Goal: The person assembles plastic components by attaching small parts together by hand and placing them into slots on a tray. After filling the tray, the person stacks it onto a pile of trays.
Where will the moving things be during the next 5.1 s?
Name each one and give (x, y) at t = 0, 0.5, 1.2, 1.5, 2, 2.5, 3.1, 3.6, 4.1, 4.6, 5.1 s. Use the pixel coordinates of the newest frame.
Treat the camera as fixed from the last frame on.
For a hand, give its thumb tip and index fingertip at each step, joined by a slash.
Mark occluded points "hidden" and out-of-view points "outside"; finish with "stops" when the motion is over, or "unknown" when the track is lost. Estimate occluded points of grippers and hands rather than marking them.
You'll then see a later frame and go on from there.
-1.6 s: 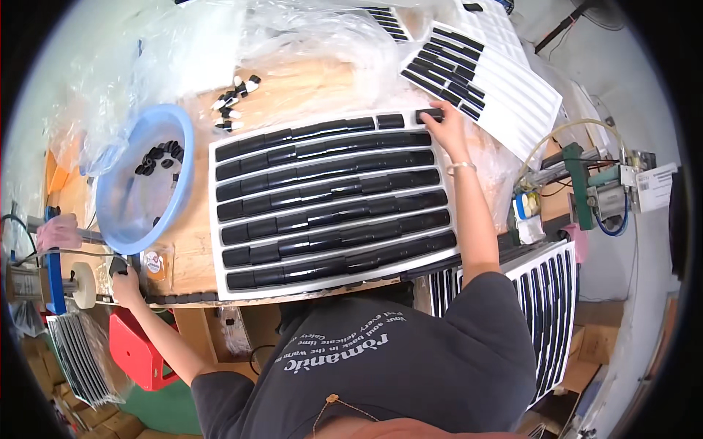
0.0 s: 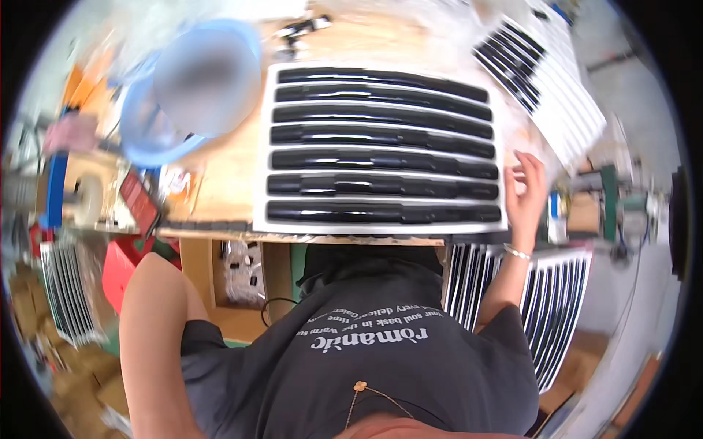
white tray full of black assembled parts: (382, 148) (382, 148) (382, 148) (382, 148) (382, 148) (388, 149) (398, 145) (395, 138) (399, 143) (389, 151) (389, 151)
left hand: outside outside (240, 229)/(205, 117) (365, 100)/(376, 68) (350, 105)/(358, 79) (373, 225)/(387, 206) (377, 197)/(388, 199) (376, 187)/(387, 188) (371, 212)/(385, 206) (414, 189)/(423, 188) (394, 248)/(395, 248)
right hand: (511, 169)/(517, 153) (486, 235)/(493, 229) (503, 218)/(507, 211) (489, 228)/(493, 223) (484, 229)/(486, 224) (484, 232)/(486, 228) (473, 247)/(475, 242) (431, 257)/(432, 251) (418, 226)/(408, 210) (424, 225)/(410, 227) (433, 262)/(437, 255)

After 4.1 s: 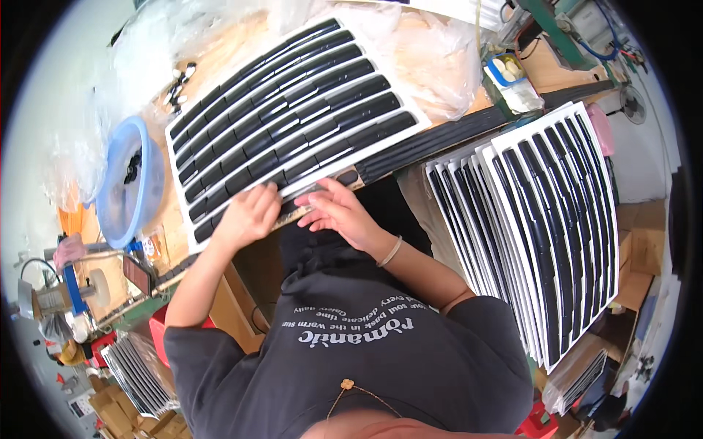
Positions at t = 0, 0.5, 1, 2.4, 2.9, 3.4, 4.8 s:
left hand: (270, 209)/(275, 198) (274, 173)/(275, 167) (346, 223)/(348, 222) unknown
right hand: (314, 200)/(305, 188) (329, 193)/(321, 201) (420, 214)/(422, 205) (448, 203)/(448, 196) (462, 190)/(462, 185) (455, 206)/(455, 185) (443, 205)/(447, 182)

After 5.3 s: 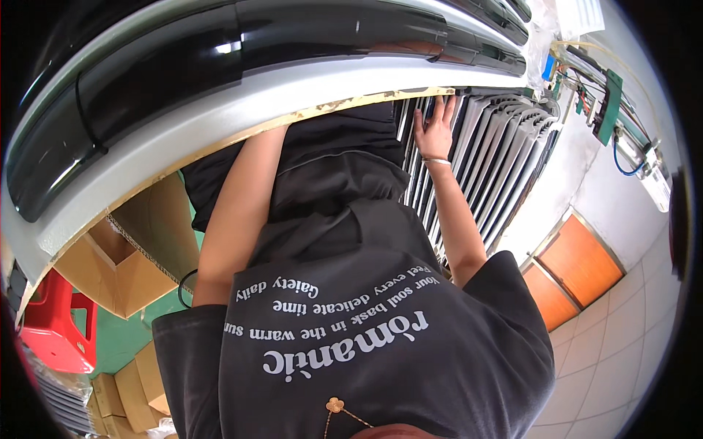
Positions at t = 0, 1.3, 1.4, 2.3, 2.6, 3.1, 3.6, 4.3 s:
white tray full of black assembled parts: (242, 38) (242, 38) (242, 38) (242, 38) (242, 38) (242, 38) outside hidden
left hand: (269, 67)/(278, 61) (275, 68)/(284, 63) (274, 65)/(281, 61) (280, 65)/(283, 61) (277, 60)/(279, 56) (378, 210)/(384, 203) unknown
right hand: (418, 110)/(442, 94) (436, 112)/(463, 99) (445, 115)/(473, 102) (470, 121)/(506, 115) (480, 121)/(521, 120) (477, 104)/(447, 76) (481, 68)/(437, 43) (476, 20)/(420, 2)

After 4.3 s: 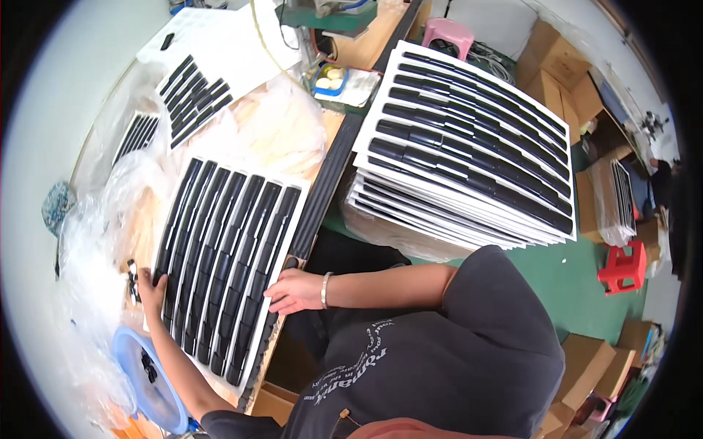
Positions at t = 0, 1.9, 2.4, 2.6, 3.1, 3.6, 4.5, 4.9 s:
white tray full of black assembled parts: (223, 269) (327, 188) (470, 150) (494, 139) (480, 152) (469, 121) stops
clear plastic wrapping bag: (121, 187) (121, 187) (121, 187) (121, 187) (121, 187) (121, 187) (121, 187) (129, 163)
left hand: (162, 277)/(149, 271) (212, 137)/(204, 120) (442, 61)/(437, 46) (464, 54)/(463, 42) (454, 64)/(451, 53) (229, 102)/(238, 83) (177, 274)/(156, 268) (136, 184)/(121, 171)
right hand: (265, 292)/(268, 292) (404, 237)/(384, 218) (542, 202)/(534, 181) (532, 182)/(521, 169) (524, 196)/(500, 193) (419, 257)/(401, 264) (211, 197)/(200, 168) (156, 212)/(149, 195)

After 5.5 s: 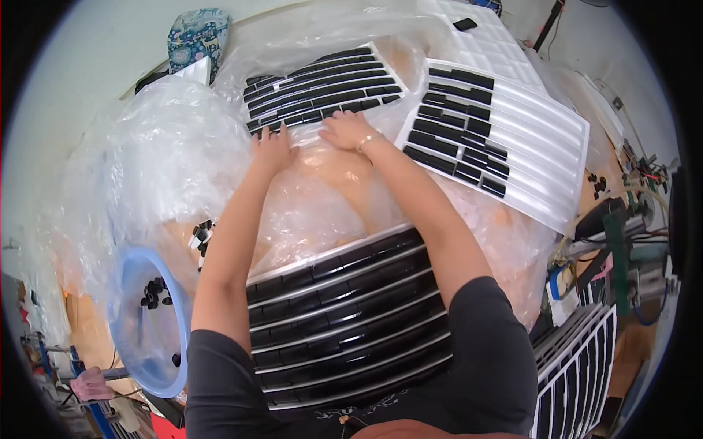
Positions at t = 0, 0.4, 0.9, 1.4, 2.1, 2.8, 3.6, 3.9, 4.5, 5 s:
white tray of loosely spaced black caps: (321, 88) (333, 86) (327, 89) (313, 107) (333, 125) (286, 136) (368, 335) (356, 332) (346, 323) (357, 305)
clear plastic wrapping bag: (302, 137) (301, 142) (289, 140) (316, 106) stops
hollow black plastic cap: hidden hidden hidden hidden hidden hidden (245, 303) (253, 310) (232, 324) (243, 300)
left hand: (299, 145)/(285, 127) (289, 146)/(275, 144) (225, 130)/(239, 133) (219, 121)/(238, 120) (259, 122)/(250, 130) (192, 123)/(177, 112) (239, 256)/(232, 238) (236, 268)/(226, 244) (224, 332)/(217, 335) (245, 342)/(233, 332)
right hand: (321, 129)/(333, 121) (325, 103)/(326, 108) (350, 93)/(349, 94) (364, 105)/(359, 106) (397, 107)/(390, 111) (376, 99)/(360, 99) (393, 395)/(398, 370) (387, 394)/(384, 374) (479, 317)/(482, 303) (490, 303)/(489, 285)

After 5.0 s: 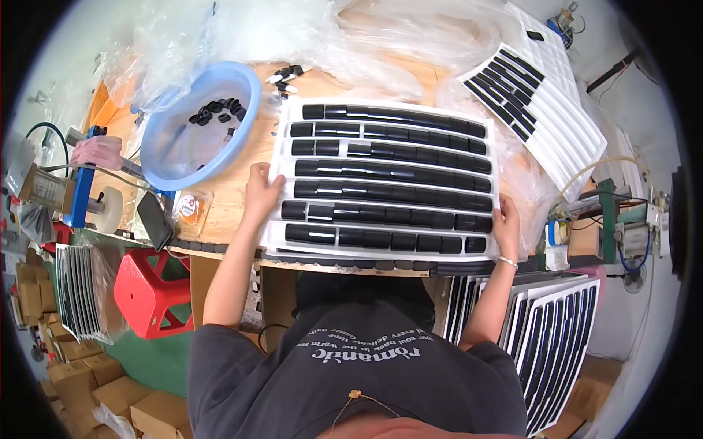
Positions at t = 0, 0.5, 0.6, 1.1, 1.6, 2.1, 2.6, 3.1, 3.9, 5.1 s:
small black and white insert: hidden hidden hidden (287, 77) (354, 67) (366, 100) (346, 97) (338, 96) (324, 120) hidden
hollow black plastic cap: (314, 112) (302, 107) (312, 106) (312, 106) (312, 106) (320, 109) (302, 107) (309, 104) (329, 124) hidden
left hand: (275, 176)/(266, 165) (278, 196)/(265, 169) (283, 197)/(267, 171) (259, 175)/(258, 163) (292, 126)/(300, 118) (307, 119)/(325, 111) (300, 121)/(309, 107) (309, 121)/(313, 93) (332, 147)/(341, 120) (332, 120)/(343, 111)
right hand: (494, 207)/(495, 192) (303, 85)/(298, 80) (279, 84)/(275, 82) (293, 75)/(294, 75) (360, 62)/(359, 53) (377, 102)/(373, 94) (355, 97)/(351, 92) (346, 98)/(343, 92) (334, 101)/(315, 111) (376, 85)/(377, 82)

